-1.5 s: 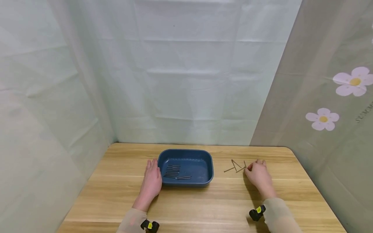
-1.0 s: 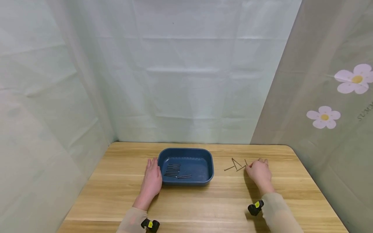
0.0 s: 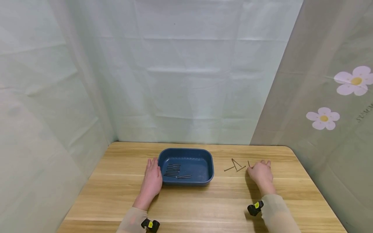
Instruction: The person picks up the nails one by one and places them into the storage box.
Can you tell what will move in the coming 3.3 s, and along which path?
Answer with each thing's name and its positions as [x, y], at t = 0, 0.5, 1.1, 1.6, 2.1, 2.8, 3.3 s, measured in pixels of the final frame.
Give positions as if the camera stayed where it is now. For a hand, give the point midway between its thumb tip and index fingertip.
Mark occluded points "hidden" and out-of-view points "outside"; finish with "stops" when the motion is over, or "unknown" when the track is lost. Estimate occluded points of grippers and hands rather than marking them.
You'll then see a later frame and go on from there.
dark metal nail: [249, 164] [249, 164] [249, 164] [249, 164] [246, 163] [222, 155] [195, 166]
right hand: [246, 171] [246, 172] [246, 172] [246, 172] [243, 168] [221, 161] [197, 167]

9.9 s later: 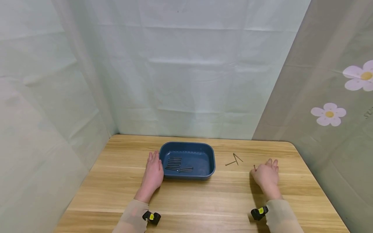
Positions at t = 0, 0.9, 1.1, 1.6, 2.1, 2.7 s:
dark metal nail: [255, 168] [255, 168] [254, 167] [250, 165] [235, 158] [219, 157]
right hand: [251, 174] [251, 175] [251, 174] [248, 172] [232, 164] [215, 162]

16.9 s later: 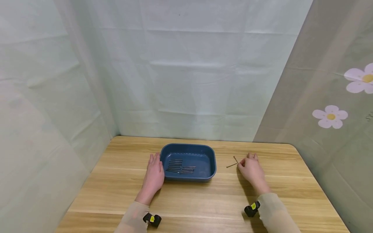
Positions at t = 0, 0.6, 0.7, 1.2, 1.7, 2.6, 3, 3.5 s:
dark metal nail: [236, 161] [238, 161] [239, 161] [239, 161] [239, 162] [239, 160] [234, 158] [222, 156]
right hand: [235, 167] [237, 170] [238, 171] [239, 171] [239, 172] [239, 169] [233, 165] [223, 162]

